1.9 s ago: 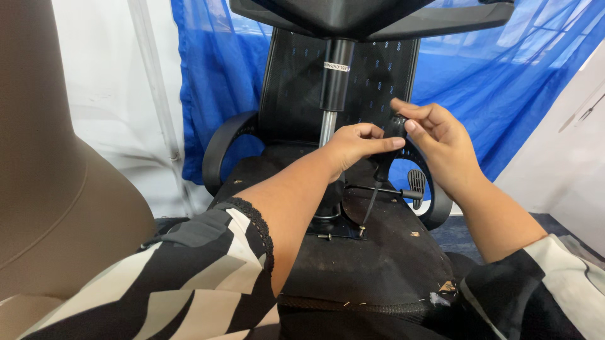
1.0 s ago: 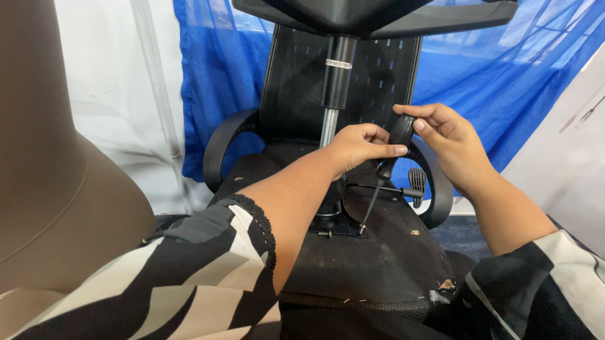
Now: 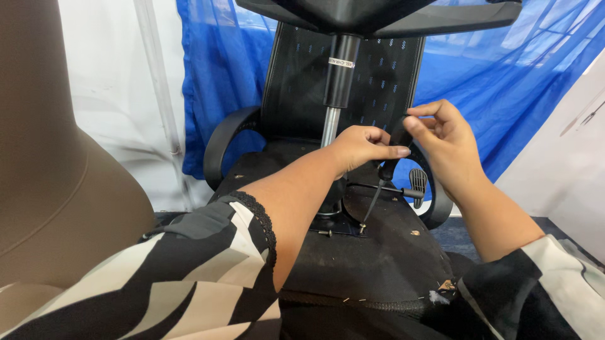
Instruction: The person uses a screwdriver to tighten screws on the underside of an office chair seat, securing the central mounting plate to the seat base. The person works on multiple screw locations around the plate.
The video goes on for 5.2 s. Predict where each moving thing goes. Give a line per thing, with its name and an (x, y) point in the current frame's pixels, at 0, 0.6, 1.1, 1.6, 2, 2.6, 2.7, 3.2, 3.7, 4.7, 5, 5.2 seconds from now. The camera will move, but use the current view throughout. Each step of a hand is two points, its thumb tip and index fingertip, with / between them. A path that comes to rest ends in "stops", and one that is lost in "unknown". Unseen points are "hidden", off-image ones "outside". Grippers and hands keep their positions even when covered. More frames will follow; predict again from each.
left hand: (406, 154)/(391, 156) (405, 158)/(392, 156) (404, 161)/(396, 155) (404, 164)/(395, 158) (405, 166)/(393, 161) (403, 162)/(394, 159) (404, 162)/(393, 159) (403, 144)/(397, 145) (397, 130)/(386, 145) (404, 151)/(385, 146) (403, 142)/(395, 146) (405, 144)/(393, 144)
right hand: (410, 120)/(409, 113) (415, 120)/(411, 115) (423, 120)/(417, 118) (423, 121)/(416, 117) (418, 122)/(414, 116) (421, 121)/(417, 118) (422, 122)/(417, 118) (413, 125)/(407, 116) (407, 130)/(397, 109) (406, 130)/(401, 110) (411, 128)/(405, 114) (412, 124)/(407, 109)

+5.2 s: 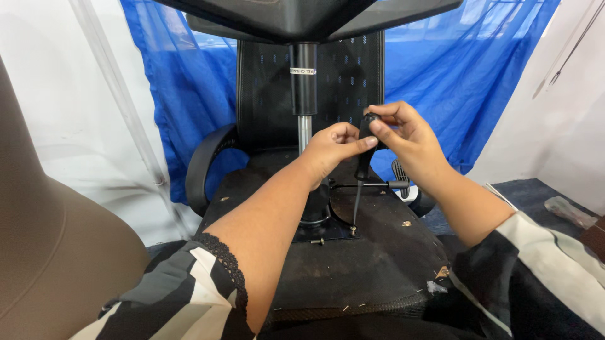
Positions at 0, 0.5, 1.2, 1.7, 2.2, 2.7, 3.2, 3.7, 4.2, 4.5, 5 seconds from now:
left hand: (374, 141)/(365, 142) (373, 148)/(365, 153) (373, 144)/(369, 148) (378, 150)/(370, 156) (378, 153)/(366, 154) (380, 153)/(367, 152) (376, 146)/(371, 147) (379, 150)/(369, 146) (375, 154)/(365, 145) (376, 160)/(367, 144) (377, 160)/(372, 146)

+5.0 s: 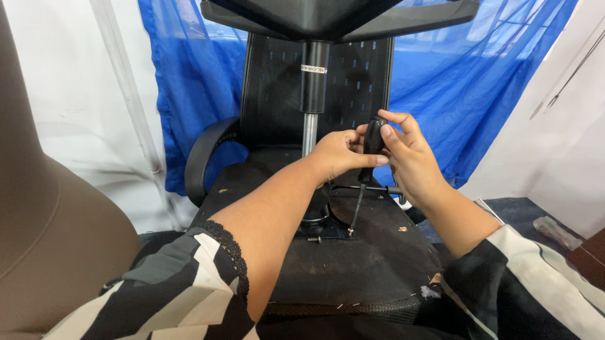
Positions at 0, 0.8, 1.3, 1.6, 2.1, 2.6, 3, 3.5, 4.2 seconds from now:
left hand: (384, 162)/(379, 148) (382, 157)/(374, 145) (384, 158)/(376, 156) (385, 160)/(368, 160) (388, 161)/(373, 154) (384, 158)/(373, 144) (383, 157)/(372, 153) (379, 158)/(368, 145) (379, 160)/(370, 148)
right hand: (389, 127)/(379, 115) (387, 130)/(379, 112) (372, 137)/(368, 116) (373, 138)/(373, 118) (382, 130)/(374, 112) (386, 128)/(373, 112) (379, 130)/(372, 113) (383, 125)/(371, 111) (382, 131)/(375, 114)

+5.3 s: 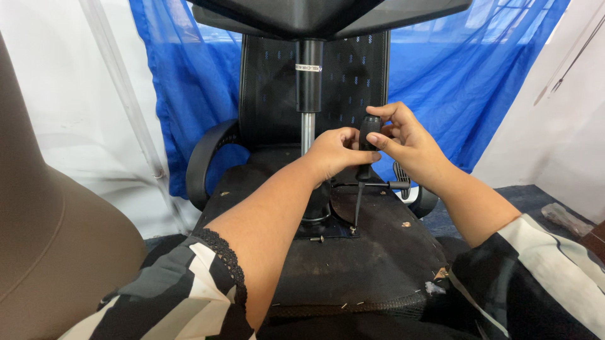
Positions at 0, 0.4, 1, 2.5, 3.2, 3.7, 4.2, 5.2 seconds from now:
right hand: (372, 138)/(369, 112) (374, 135)/(363, 112) (373, 137)/(371, 113) (388, 122)/(379, 116) (383, 128)/(381, 115) (384, 124)/(375, 113) (380, 130)/(372, 114) (380, 129)/(373, 115)

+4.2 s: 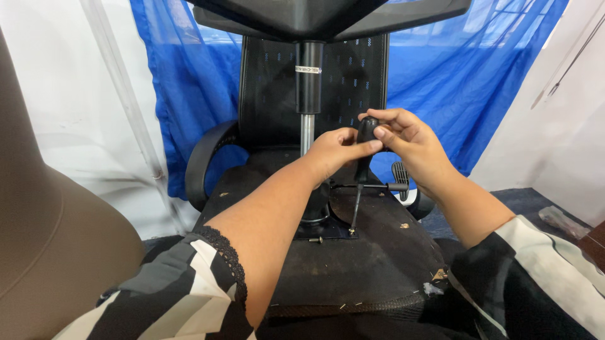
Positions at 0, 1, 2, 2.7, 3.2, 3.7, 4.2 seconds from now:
left hand: (379, 147)/(366, 150) (379, 152)/(370, 149) (377, 154)/(369, 140) (381, 160)/(370, 154) (382, 167)/(369, 157) (378, 164)/(373, 147) (377, 163)/(370, 153)

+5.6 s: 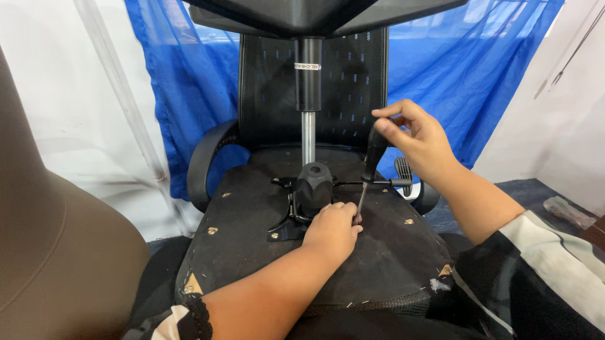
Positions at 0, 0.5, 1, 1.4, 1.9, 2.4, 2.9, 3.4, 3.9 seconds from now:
left hand: (361, 229)/(355, 222) (358, 230)/(354, 222) (357, 230)/(354, 224) (358, 231)/(356, 225) (360, 229)/(356, 224) (343, 225)/(355, 214) (341, 227)/(352, 218) (348, 230)/(353, 220) (349, 231)/(354, 222)

